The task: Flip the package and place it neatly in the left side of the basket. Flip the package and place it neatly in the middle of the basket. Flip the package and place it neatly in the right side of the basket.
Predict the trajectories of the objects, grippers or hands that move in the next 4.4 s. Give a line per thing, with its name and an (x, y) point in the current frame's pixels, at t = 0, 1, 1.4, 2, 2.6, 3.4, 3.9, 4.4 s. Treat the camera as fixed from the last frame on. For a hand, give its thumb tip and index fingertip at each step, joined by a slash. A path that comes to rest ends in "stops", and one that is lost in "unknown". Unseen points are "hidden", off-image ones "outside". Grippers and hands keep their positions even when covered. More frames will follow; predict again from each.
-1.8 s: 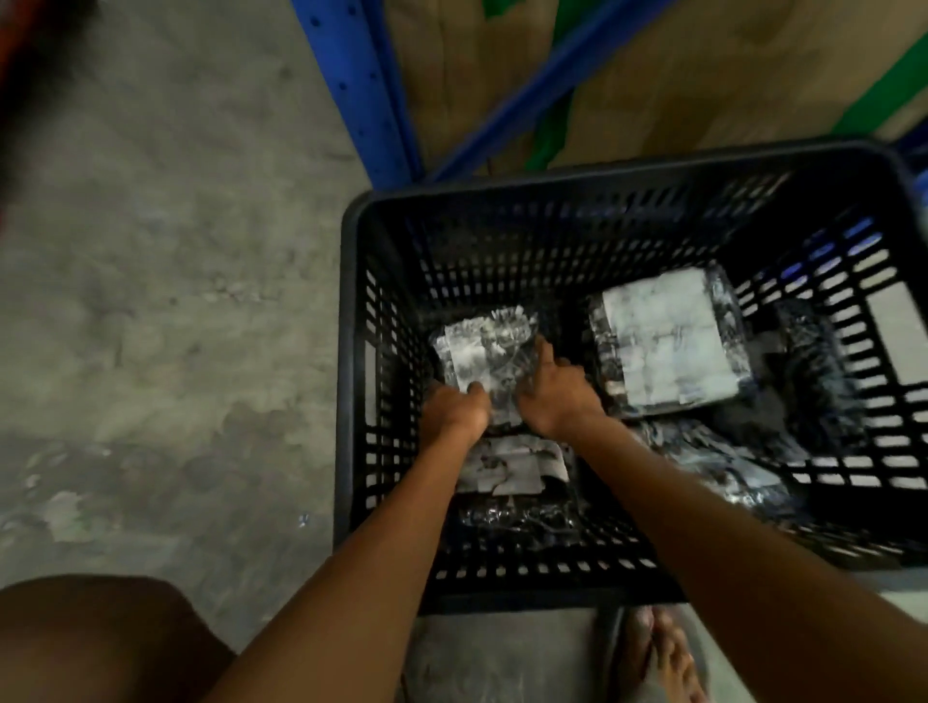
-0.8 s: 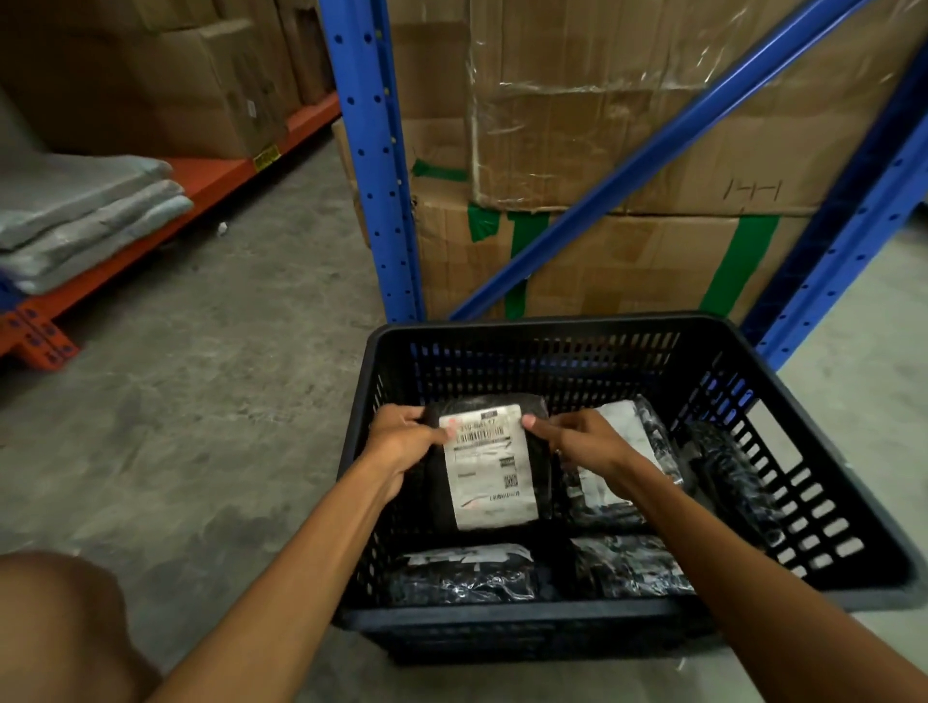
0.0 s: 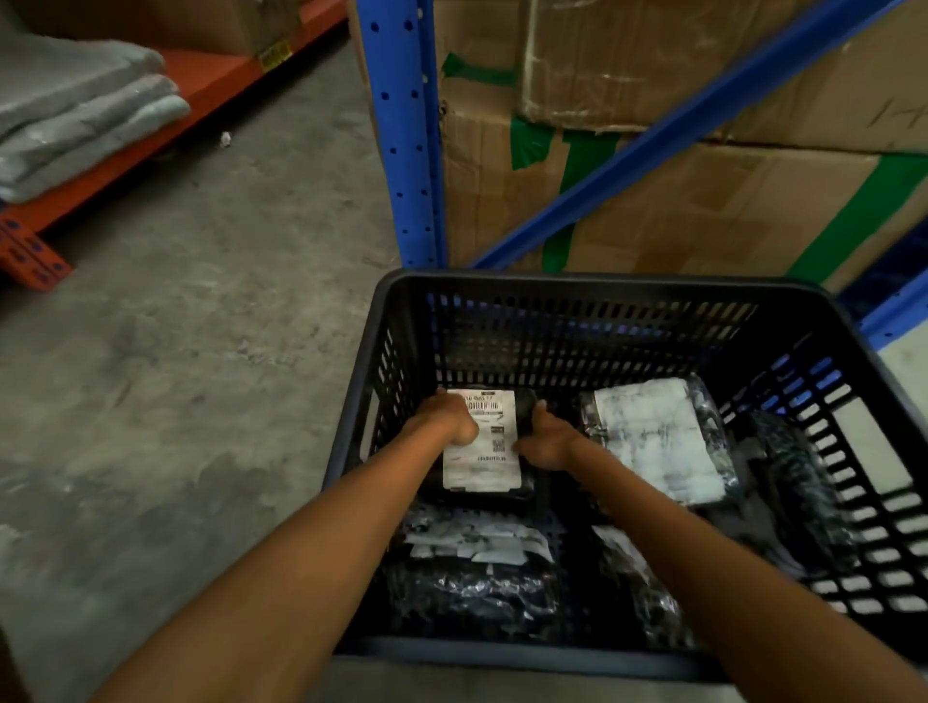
black plastic-wrapped package with faded white label: (476, 568) (520, 544) (562, 419) (475, 431) (515, 470) (515, 470) (515, 470) hidden
black plastic-wrapped package with large white label: (657, 442) (657, 442) (657, 442) (657, 442) (657, 442) (656, 399) (567, 387) (481, 423)
left hand: (463, 431)/(441, 390) (435, 510)/(463, 495) (499, 344)/(510, 370) (441, 415)/(423, 401) (623, 515)/(606, 413) (618, 416)/(619, 362) (499, 334)/(511, 351) (448, 377)/(419, 376)
right hand: (518, 447)/(546, 394) (588, 504)/(560, 462) (610, 351)/(577, 378) (497, 416)/(523, 395) (691, 500)/(639, 410) (701, 430)/(686, 380) (637, 303)/(593, 340) (501, 410)/(538, 379)

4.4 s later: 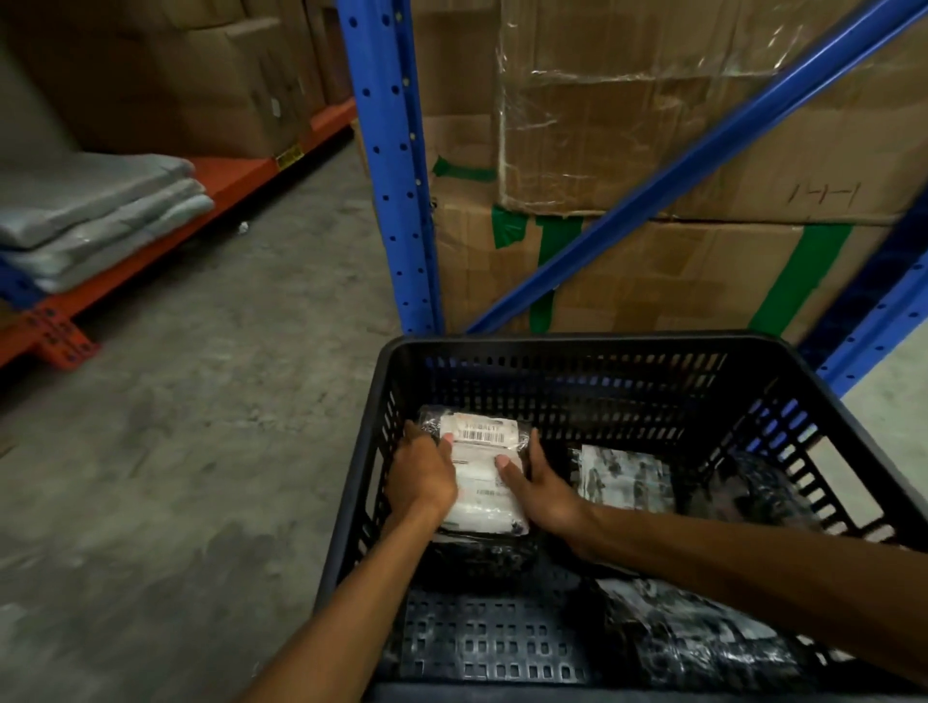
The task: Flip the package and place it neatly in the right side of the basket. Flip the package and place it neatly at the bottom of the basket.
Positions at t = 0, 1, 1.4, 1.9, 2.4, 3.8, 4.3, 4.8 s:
small black package with overhanging white label: (624, 483) (627, 489) (630, 486) (645, 462) (638, 423) (608, 508) (608, 551) (608, 551)
black plastic-wrapped package with stained white label: (693, 632) (693, 632) (693, 632) (693, 632) (693, 632) (693, 632) (694, 635) (708, 615)
left hand: (444, 429)/(417, 431) (554, 537)/(582, 471) (573, 538)/(587, 467) (623, 466)/(593, 442) (584, 341)/(598, 379) (603, 490)/(584, 438) (617, 659)/(644, 580) (619, 560)/(639, 556)
right hand: (495, 459)/(529, 428) (653, 545)/(633, 484) (638, 544)/(628, 474) (674, 481)/(653, 438) (688, 342)/(672, 355) (643, 476)/(645, 440) (748, 661)/(692, 615) (731, 561)/(698, 557)

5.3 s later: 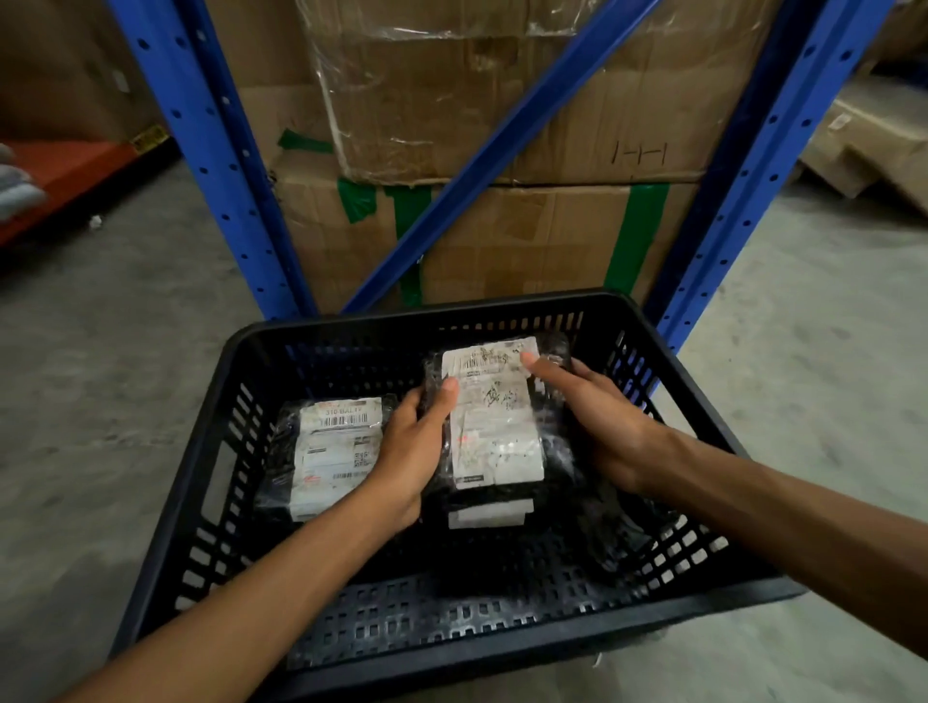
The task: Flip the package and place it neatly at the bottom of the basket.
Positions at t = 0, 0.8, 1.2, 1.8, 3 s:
black plastic-wrapped package with stained white label: (497, 416) (490, 433) (503, 440) stops
black plastic-wrapped package with barcode label: (621, 519) (621, 519) (621, 519) (607, 464) (494, 425)
left hand: (453, 378)/(452, 380) (458, 417)/(424, 404) (574, 529)/(561, 485) (638, 532)/(612, 517) (457, 396)/(417, 379)
right hand: (523, 364)/(518, 367) (510, 417)/(529, 397) (617, 443)/(577, 422) (625, 458)/(599, 452) (502, 397)/(500, 400)

